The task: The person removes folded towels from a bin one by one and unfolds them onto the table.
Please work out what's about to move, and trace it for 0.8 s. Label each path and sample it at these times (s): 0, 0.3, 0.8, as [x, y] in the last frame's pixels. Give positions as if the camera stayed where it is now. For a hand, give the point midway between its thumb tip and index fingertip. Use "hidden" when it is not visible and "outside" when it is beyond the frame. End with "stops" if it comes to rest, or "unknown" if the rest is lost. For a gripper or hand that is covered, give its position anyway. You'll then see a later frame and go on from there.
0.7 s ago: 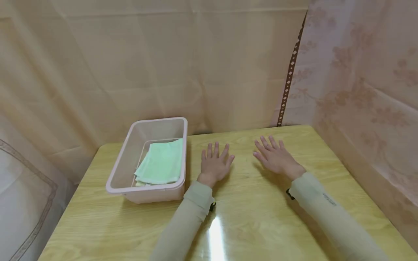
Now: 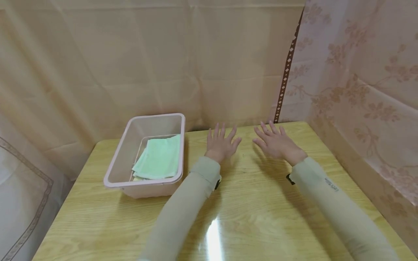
left hand: [239, 132] [237, 122] [216, 105]
right hand: [255, 134] [252, 129] [242, 122]

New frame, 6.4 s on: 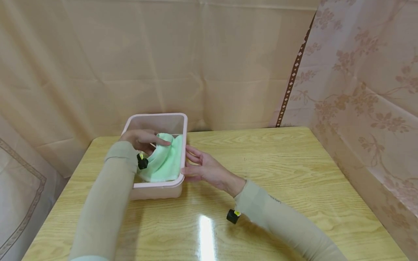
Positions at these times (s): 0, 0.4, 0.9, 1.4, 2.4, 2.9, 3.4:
light green towel: [163, 159] [163, 158] [163, 158] [166, 157] [164, 142] [168, 138] [184, 129]
left hand: [169, 145] [167, 147] [168, 143] [170, 139] [163, 119] [166, 113] [183, 107]
right hand: [183, 157] [183, 156] [183, 157] [184, 157] [186, 155] [192, 150] [207, 130]

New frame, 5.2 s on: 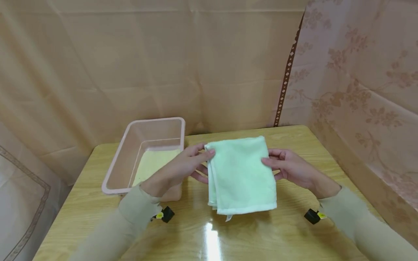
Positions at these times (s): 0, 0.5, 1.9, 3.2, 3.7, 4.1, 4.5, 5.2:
light green towel: [242, 175] [241, 189] [233, 190] stops
left hand: [218, 152] [219, 166] [210, 174] [208, 196] [210, 203] [213, 211] [219, 215] [218, 212]
right hand: [260, 158] [258, 175] [250, 175] [254, 171] [234, 157] [218, 161] [212, 164] [209, 165]

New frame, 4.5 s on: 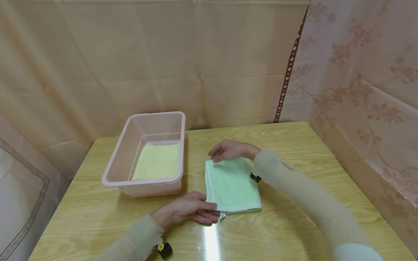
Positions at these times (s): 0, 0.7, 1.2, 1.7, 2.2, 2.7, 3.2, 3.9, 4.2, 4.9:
light green towel: [233, 186] [231, 184] [228, 180] [230, 178] [238, 175] [252, 173] [251, 169] [249, 172] [249, 174] [253, 177]
left hand: [218, 208] [217, 205] [213, 201] [222, 194] [239, 187] [260, 186] [277, 188] [286, 192] [288, 194] [293, 198]
right hand: [212, 158] [209, 160] [209, 154] [216, 147] [234, 137] [253, 137] [267, 141] [272, 146] [274, 148] [276, 149]

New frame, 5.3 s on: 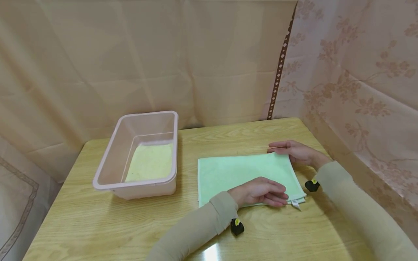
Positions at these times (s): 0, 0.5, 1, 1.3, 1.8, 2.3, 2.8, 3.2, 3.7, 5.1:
left hand: [286, 190] [285, 190] [267, 183] [242, 179] [208, 186] [200, 190] [202, 193] [206, 204] [209, 203] [212, 200]
right hand: [273, 148] [275, 147] [287, 147] [299, 156] [303, 174] [303, 185] [302, 186] [301, 189] [301, 190] [304, 182]

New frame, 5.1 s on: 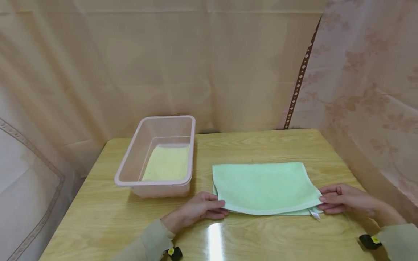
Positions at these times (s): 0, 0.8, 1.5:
left hand: [225, 207] [224, 196] unknown
right hand: [322, 197] [329, 192] unknown

